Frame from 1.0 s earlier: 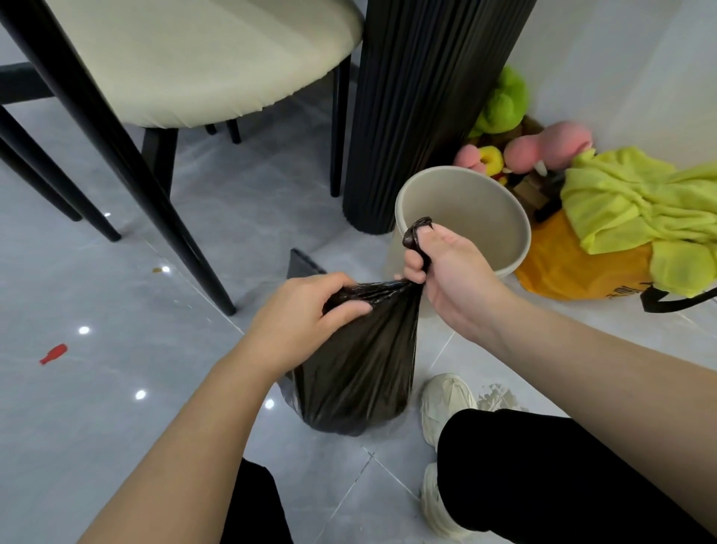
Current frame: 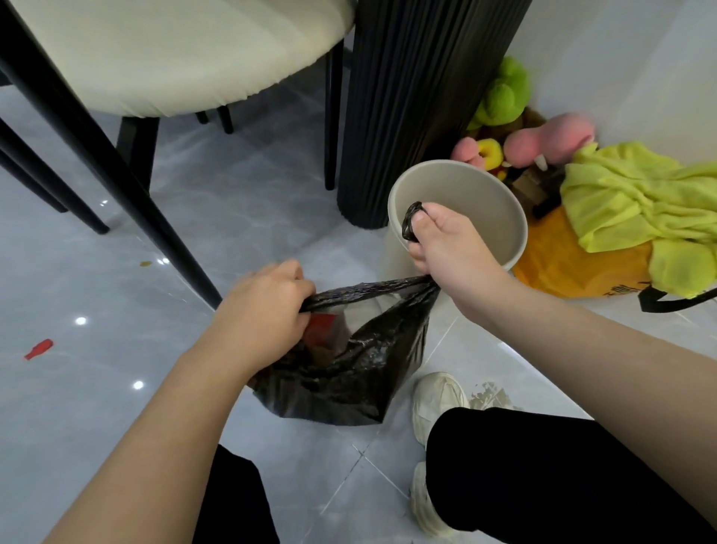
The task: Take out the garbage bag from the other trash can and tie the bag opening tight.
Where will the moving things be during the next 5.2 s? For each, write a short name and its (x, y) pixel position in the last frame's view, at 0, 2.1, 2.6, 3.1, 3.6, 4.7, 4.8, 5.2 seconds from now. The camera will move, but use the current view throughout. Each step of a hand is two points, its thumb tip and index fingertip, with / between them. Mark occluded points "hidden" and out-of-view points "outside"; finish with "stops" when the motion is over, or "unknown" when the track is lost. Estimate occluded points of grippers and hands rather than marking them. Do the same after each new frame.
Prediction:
black garbage bag: (347, 359) (408, 420) (353, 332) (323, 353) (350, 334) (356, 338) (347, 345) (375, 319)
left hand: (310, 301)/(313, 299) (462, 336)/(398, 313) (317, 290)/(318, 287) (336, 271)/(344, 259) (313, 273)/(304, 280) (347, 267)/(362, 260) (331, 255)/(344, 243) (413, 338)/(377, 255)
right hand: (415, 212)/(410, 230) (431, 193)/(422, 195) (439, 197)/(424, 201) (338, 302)/(371, 300) (353, 276)/(338, 265) (350, 297)/(350, 297) (356, 287)/(359, 299) (349, 224)/(353, 252)

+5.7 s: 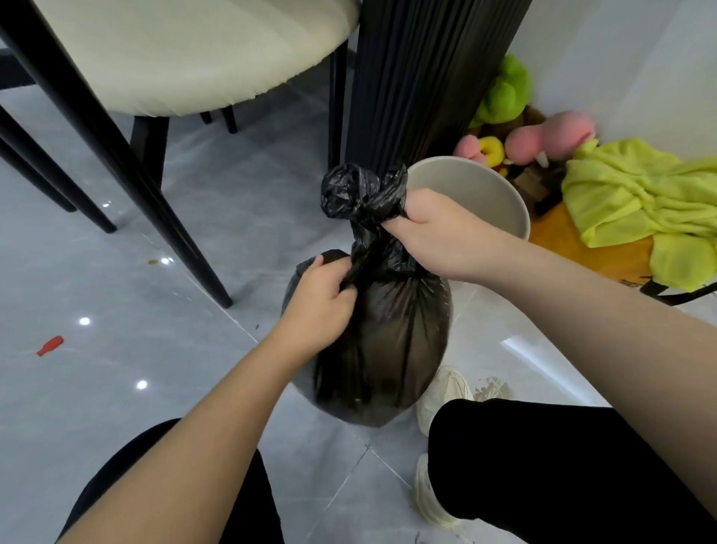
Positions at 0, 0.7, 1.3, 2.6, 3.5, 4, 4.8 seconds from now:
black garbage bag: (379, 331) (392, 340) (367, 381) (361, 344) (341, 286) (349, 319) (343, 342)
left hand: (346, 286)/(362, 293) (370, 308)/(372, 314) (384, 294)/(393, 292) (374, 286)/(381, 282) (346, 222)/(367, 224) (354, 239)/(352, 234) (367, 223)/(379, 230)
right hand: (376, 214)/(390, 234) (371, 221)/(384, 245) (391, 223)/(380, 228) (373, 262)/(382, 282) (376, 274)/(377, 246) (361, 300)/(370, 254) (367, 280)/(400, 286)

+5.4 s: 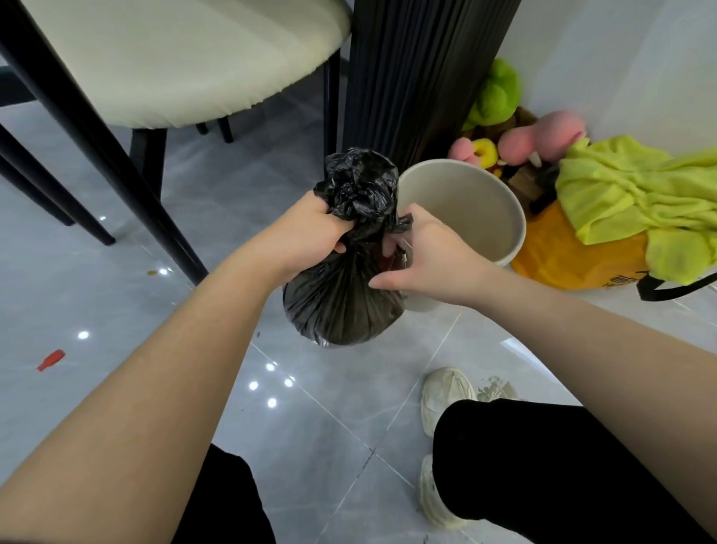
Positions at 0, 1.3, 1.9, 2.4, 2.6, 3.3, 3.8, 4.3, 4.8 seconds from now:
black garbage bag: (345, 283) (350, 321) (363, 297) (354, 322) (348, 358) (350, 284) (324, 283) (306, 303) (334, 316)
left hand: (357, 215)/(372, 220) (373, 213)/(368, 225) (338, 223)/(334, 224) (326, 233)/(329, 228) (348, 249)/(353, 244) (357, 299)/(378, 316) (381, 299)/(380, 301) (368, 289)/(370, 311) (307, 260)/(325, 254)
right hand: (368, 280)/(378, 255) (353, 280)/(356, 261) (368, 247)/(383, 263) (355, 281)/(369, 289) (345, 309)/(363, 315) (369, 257)/(364, 260) (347, 257)/(343, 262) (349, 263)/(340, 264) (342, 258)/(349, 270)

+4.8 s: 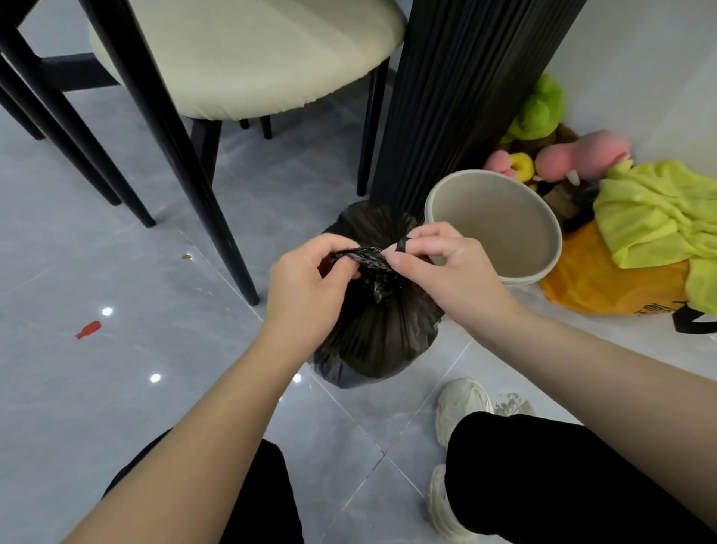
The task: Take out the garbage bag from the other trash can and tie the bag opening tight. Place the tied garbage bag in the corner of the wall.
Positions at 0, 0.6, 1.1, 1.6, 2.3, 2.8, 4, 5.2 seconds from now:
black garbage bag: (373, 312) (370, 348) (393, 389) (410, 372) (378, 322) (438, 68) hidden hidden
left hand: (352, 256)/(371, 251) (374, 270)/(391, 251) (390, 287)/(387, 299) (395, 265)/(401, 267) (349, 241)/(348, 243) (412, 7)/outside unknown
right hand: (386, 257)/(391, 269) (382, 299)/(379, 290) (393, 308)/(387, 301) (408, 262)/(403, 261) (370, 245)/(363, 234) (438, 20)/outside unknown

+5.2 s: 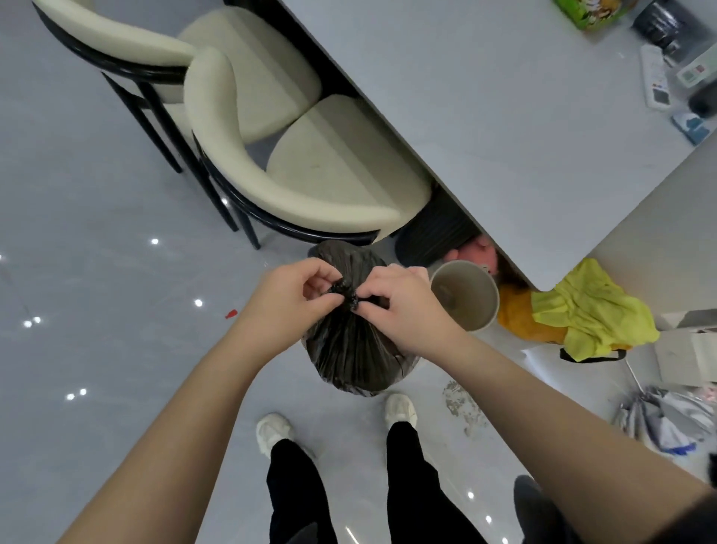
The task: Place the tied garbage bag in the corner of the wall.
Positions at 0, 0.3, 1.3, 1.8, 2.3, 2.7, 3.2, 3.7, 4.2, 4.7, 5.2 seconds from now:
black garbage bag: (353, 328) (240, 301) (7, 82) outside outside outside outside outside outside outside outside
left hand: (341, 298)/(344, 283) (247, 271)/(246, 265) outside outside outside outside outside outside outside outside outside
right hand: (354, 300)/(350, 302) (263, 276)/(264, 281) (20, 85)/(25, 88) outside outside outside outside outside outside outside (226, 1)/outside

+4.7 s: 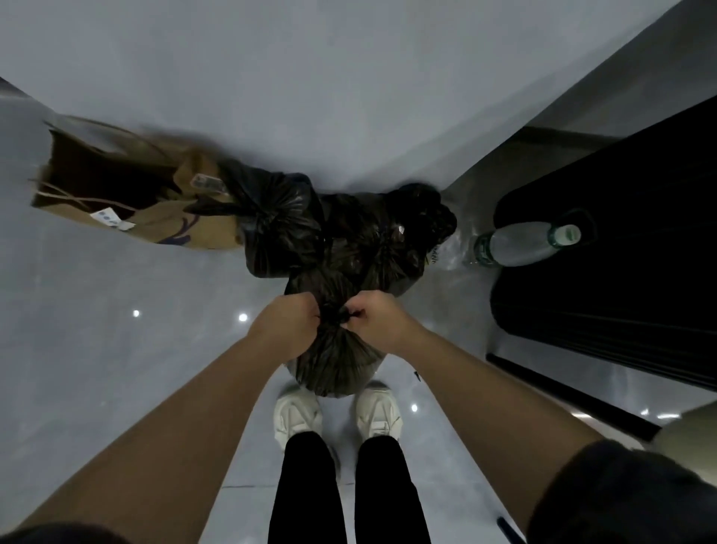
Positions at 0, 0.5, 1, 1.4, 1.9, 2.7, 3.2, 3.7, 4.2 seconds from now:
black garbage bag: (334, 337) (325, 319) (326, 314) (323, 317) (328, 313) (331, 330) (326, 321) (329, 334) (323, 320)
left hand: (308, 312)/(309, 318) (312, 318)/(306, 293) (326, 310)/(307, 279) (314, 317)/(280, 328) (322, 317)/(307, 317) (326, 364)/(326, 302) (322, 358)/(336, 308) (312, 364)/(320, 345) (311, 362)/(325, 339)
right hand: (342, 320)/(344, 322) (358, 313)/(350, 294) (350, 317)/(361, 287) (375, 307)/(392, 285) (379, 302)/(388, 279) (373, 356)/(368, 300) (354, 361)/(345, 314) (361, 371)/(351, 364) (356, 362)/(346, 347)

